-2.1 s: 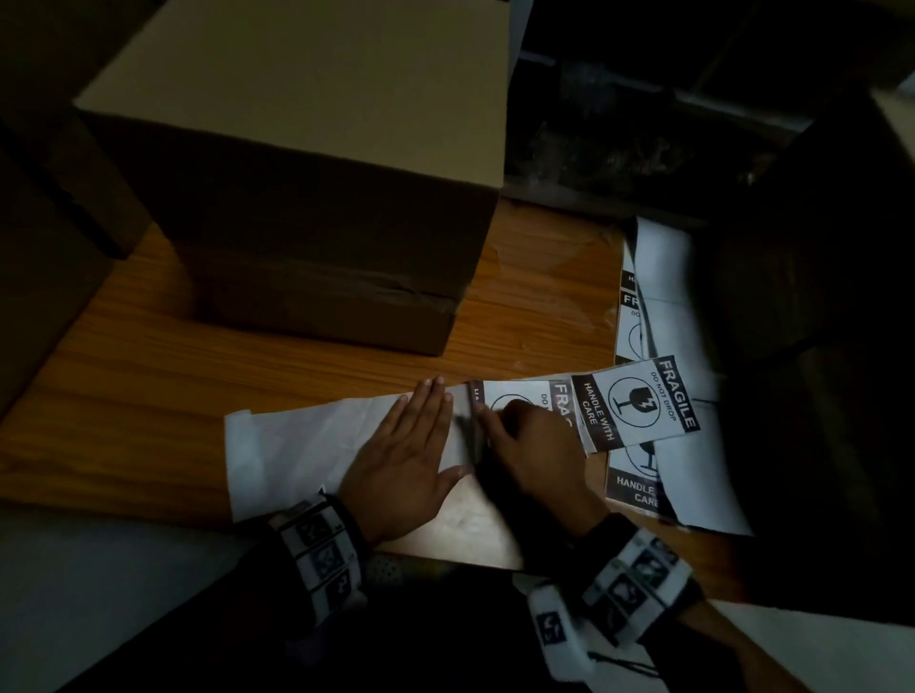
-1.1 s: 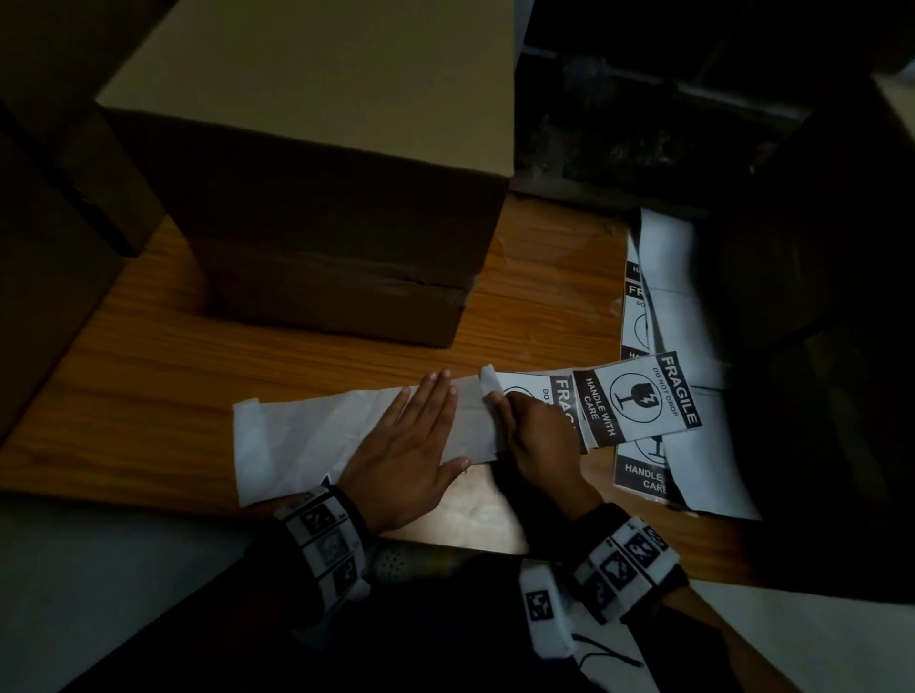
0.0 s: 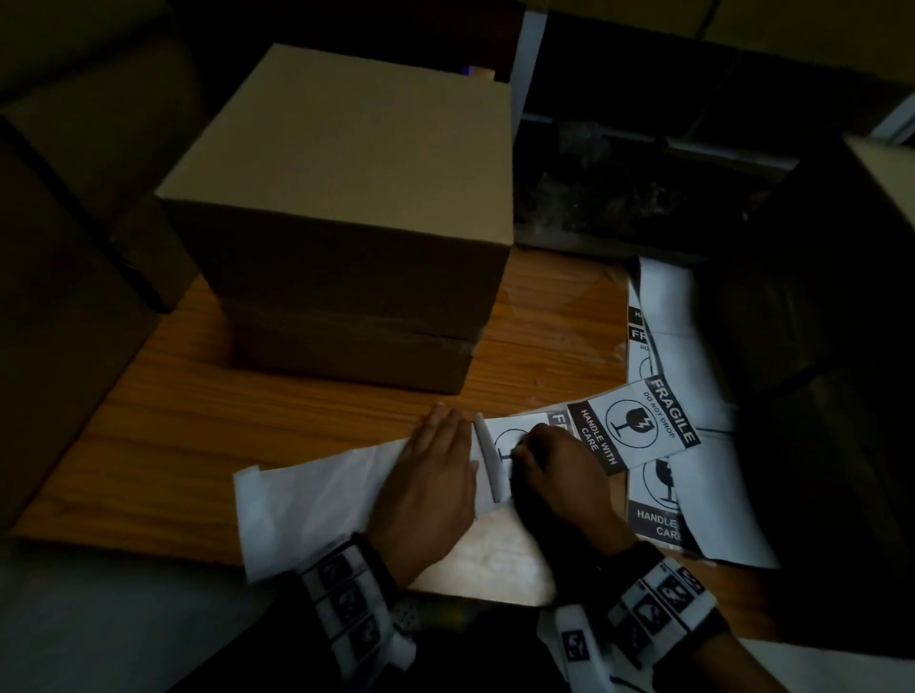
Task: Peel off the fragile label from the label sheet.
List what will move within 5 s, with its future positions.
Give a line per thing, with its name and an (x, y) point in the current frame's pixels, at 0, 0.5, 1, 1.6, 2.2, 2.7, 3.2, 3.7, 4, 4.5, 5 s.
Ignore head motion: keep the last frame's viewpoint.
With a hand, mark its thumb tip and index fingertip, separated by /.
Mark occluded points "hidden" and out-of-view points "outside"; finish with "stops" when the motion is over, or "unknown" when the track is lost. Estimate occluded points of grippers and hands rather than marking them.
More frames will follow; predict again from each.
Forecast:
long white label backing strip: (465, 466) (463, 472) (465, 470) (467, 469) (464, 469) (449, 464) (442, 476) (434, 474) stops
black and white fragile label: (523, 449) (530, 453) (528, 454) (524, 453) (527, 448) (510, 451) (502, 455) (491, 453) (484, 448) (492, 451) (502, 452)
left hand: (480, 466)/(466, 431) (466, 495)/(461, 436) (476, 483)/(454, 428) (478, 481)/(455, 425) (475, 486)/(472, 421) (461, 484)/(450, 421) (458, 466)/(470, 444) (454, 488)/(447, 438) (454, 479)/(448, 431) (462, 465)/(445, 423) (462, 466)/(445, 420)
right hand: (518, 443)/(523, 454) (464, 419)/(482, 440) (494, 422)/(504, 434) (519, 417)/(527, 433) (522, 400)/(512, 425) (537, 436)/(537, 443) (527, 434)/(527, 437) (493, 413)/(489, 446) (483, 403)/(484, 440) (496, 411)/(503, 429) (517, 409)/(523, 428)

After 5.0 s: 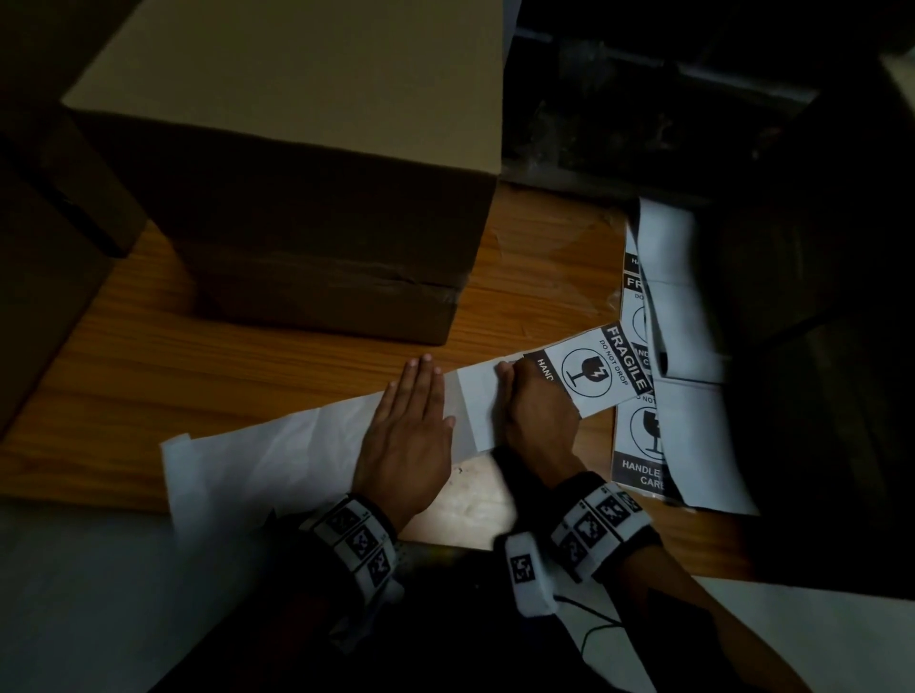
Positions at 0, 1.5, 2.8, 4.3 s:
long white label backing strip: (415, 426) (418, 422) (391, 436) (384, 438)
black and white fragile label: (488, 404) (510, 397) (468, 408) (482, 405)
left hand: (446, 418)/(430, 372) (439, 418)/(450, 372) (427, 432)/(437, 391) (424, 432)/(431, 376)
right hand: (504, 361)/(510, 380) (545, 349)/(525, 377) (487, 374)/(488, 398) (499, 353)/(498, 383)

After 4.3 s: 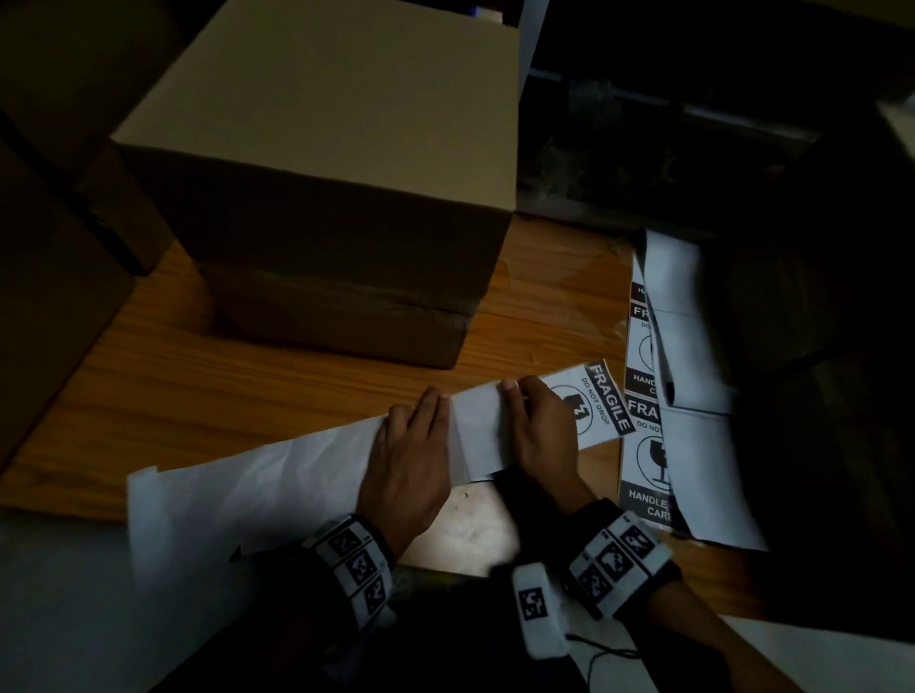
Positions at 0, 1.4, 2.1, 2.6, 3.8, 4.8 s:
long white label backing strip: (392, 460) (396, 461) (408, 452) (412, 454) (421, 451) (461, 418)
black and white fragile label: (490, 430) (527, 436) (543, 427) (557, 428) (577, 431) (582, 422)
left hand: (431, 455)/(440, 399) (446, 446)/(448, 403) (447, 444)/(450, 403) (447, 445)/(453, 403) (458, 446)/(456, 414) (517, 448)/(497, 377)
right hand: (508, 379)/(506, 409) (559, 388)/(559, 412) (576, 374)/(580, 398) (597, 375)/(595, 398) (628, 378)/(619, 396) (633, 374)/(626, 391)

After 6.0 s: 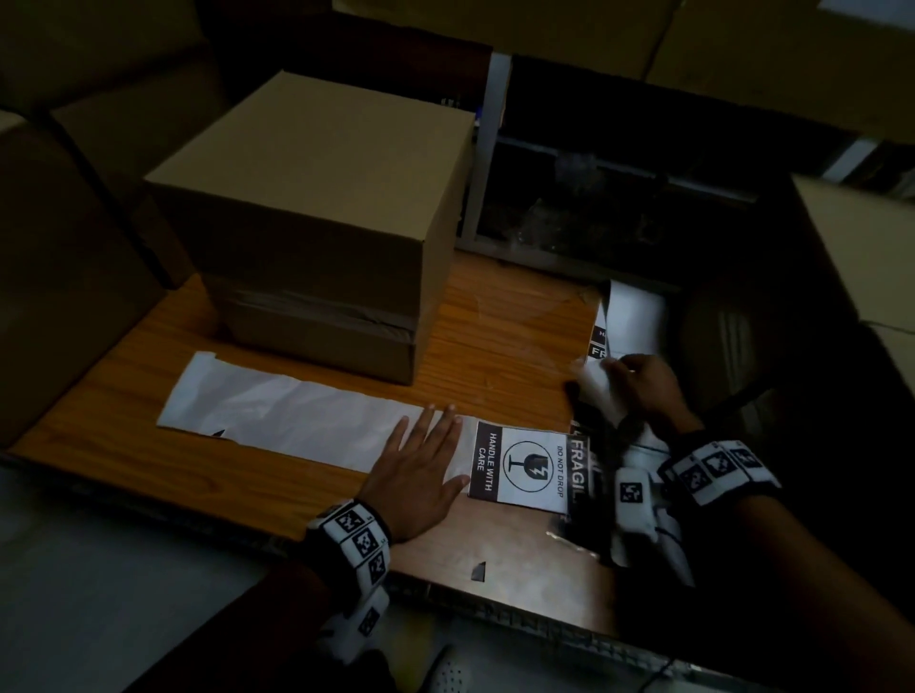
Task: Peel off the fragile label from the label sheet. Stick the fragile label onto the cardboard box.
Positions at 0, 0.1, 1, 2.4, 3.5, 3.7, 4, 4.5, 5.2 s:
long white label backing strip: (377, 436) (376, 433) (379, 452) (400, 436) (400, 436) (400, 436) hidden hidden hidden
black and white fragile label: (596, 384) (600, 384) (547, 407) (342, 366) (349, 210) (327, 112) (295, 6) outside (357, 82)
left hand: (466, 476)/(458, 415) (468, 477)/(459, 413) (463, 435)/(476, 388) (318, 349)/(363, 325) (318, 203)/(344, 161) (284, 140)/(310, 116) (268, 27)/outside outside (308, 158)/(336, 100)
right hand: (601, 356)/(606, 385) (613, 352)/(615, 384) (583, 372)/(571, 413) (377, 308)/(378, 315) (416, 145)/(389, 153) (398, 92)/(370, 114) outside/(325, 26) outside/(303, 4) (365, 55)/(364, 55)

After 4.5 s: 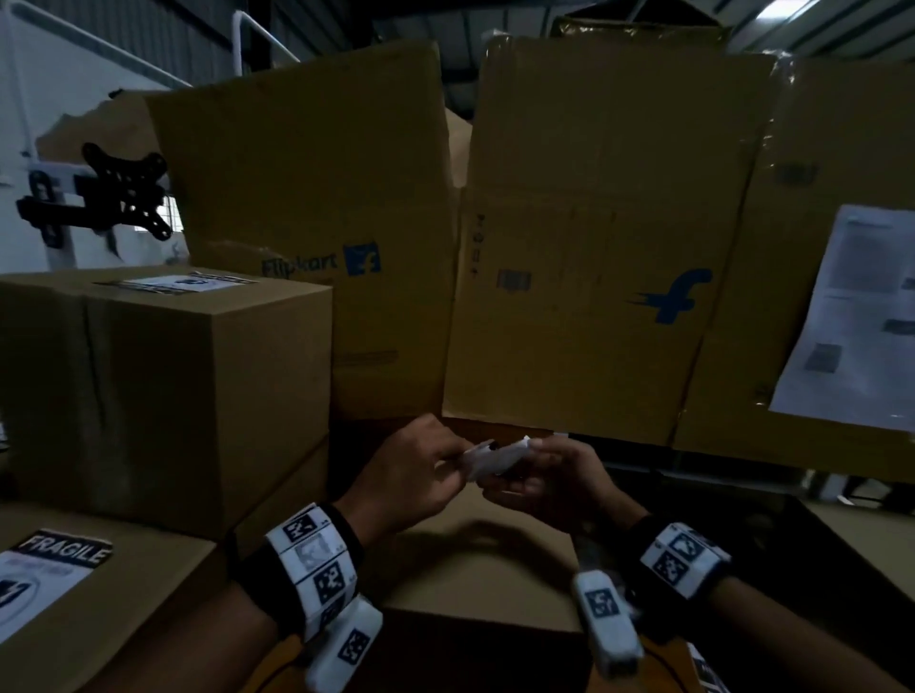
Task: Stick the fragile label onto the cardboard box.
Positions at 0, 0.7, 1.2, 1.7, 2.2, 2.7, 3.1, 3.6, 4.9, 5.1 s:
black and white fragile label: (493, 457) (490, 479) (507, 438) (503, 431) (494, 441) (466, 456) (461, 475) (482, 495) (465, 505) (465, 503)
left hand: (470, 467)/(476, 459) (452, 542)/(472, 492) (459, 449)/(486, 388) (524, 474)/(499, 413) (457, 424)/(477, 432) (444, 455)/(446, 462) (447, 473)/(451, 479) (459, 499)/(456, 509) (465, 539)/(453, 496) (469, 531)/(455, 480)
right hand: (522, 436)/(485, 455) (498, 462)/(496, 461) (533, 444)/(528, 444) (507, 458)/(508, 450) (513, 447)/(516, 449) (457, 459)/(464, 431) (466, 450)/(466, 444) (488, 460)/(480, 456) (465, 471)/(480, 486) (465, 469)/(480, 485)

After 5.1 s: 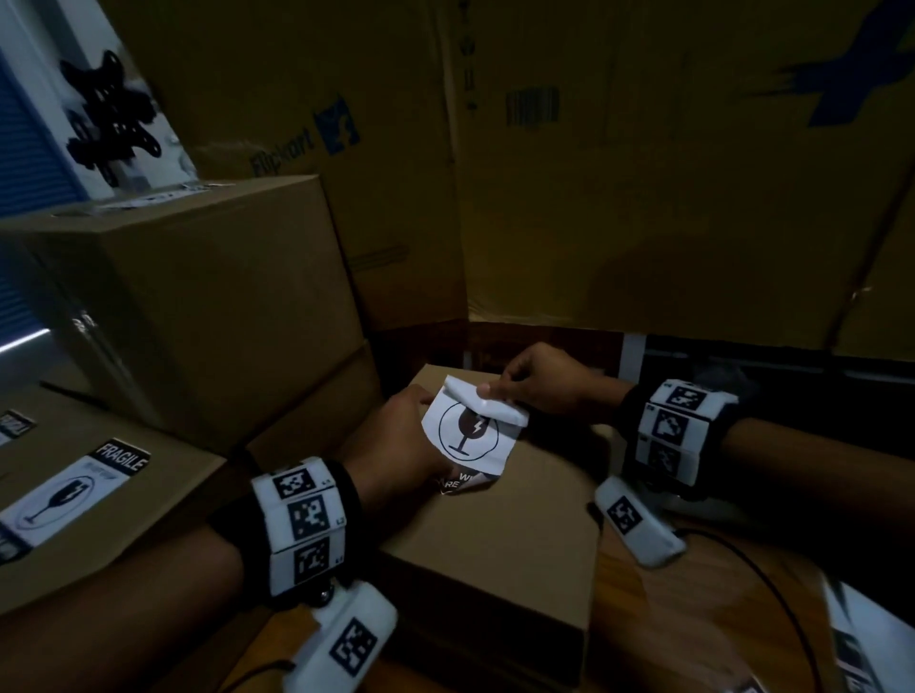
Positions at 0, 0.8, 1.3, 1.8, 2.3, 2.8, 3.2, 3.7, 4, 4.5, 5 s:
black and white fragile label: (472, 432) (479, 439) (470, 436) (456, 459) (449, 455) (444, 459) (438, 457) (446, 452) (465, 456) (475, 443) (475, 444)
left hand: (463, 468)/(452, 406) (452, 473)/(462, 442) (438, 536)/(487, 485) (441, 538)/(488, 497) (436, 497)/(455, 494) (409, 509)/(440, 495) (405, 490)/(405, 496) (422, 477)/(441, 470) (410, 498)/(431, 482) (450, 443)/(468, 438) (449, 460)/(484, 427)
right hand: (477, 389)/(506, 406) (475, 388)/(511, 405) (473, 386)/(509, 395) (486, 356)/(506, 387) (461, 510)/(448, 498) (471, 532)/(463, 489) (457, 509)/(457, 493) (457, 444)/(460, 431) (470, 417)/(474, 419) (485, 395)/(498, 394) (517, 354)/(519, 365)

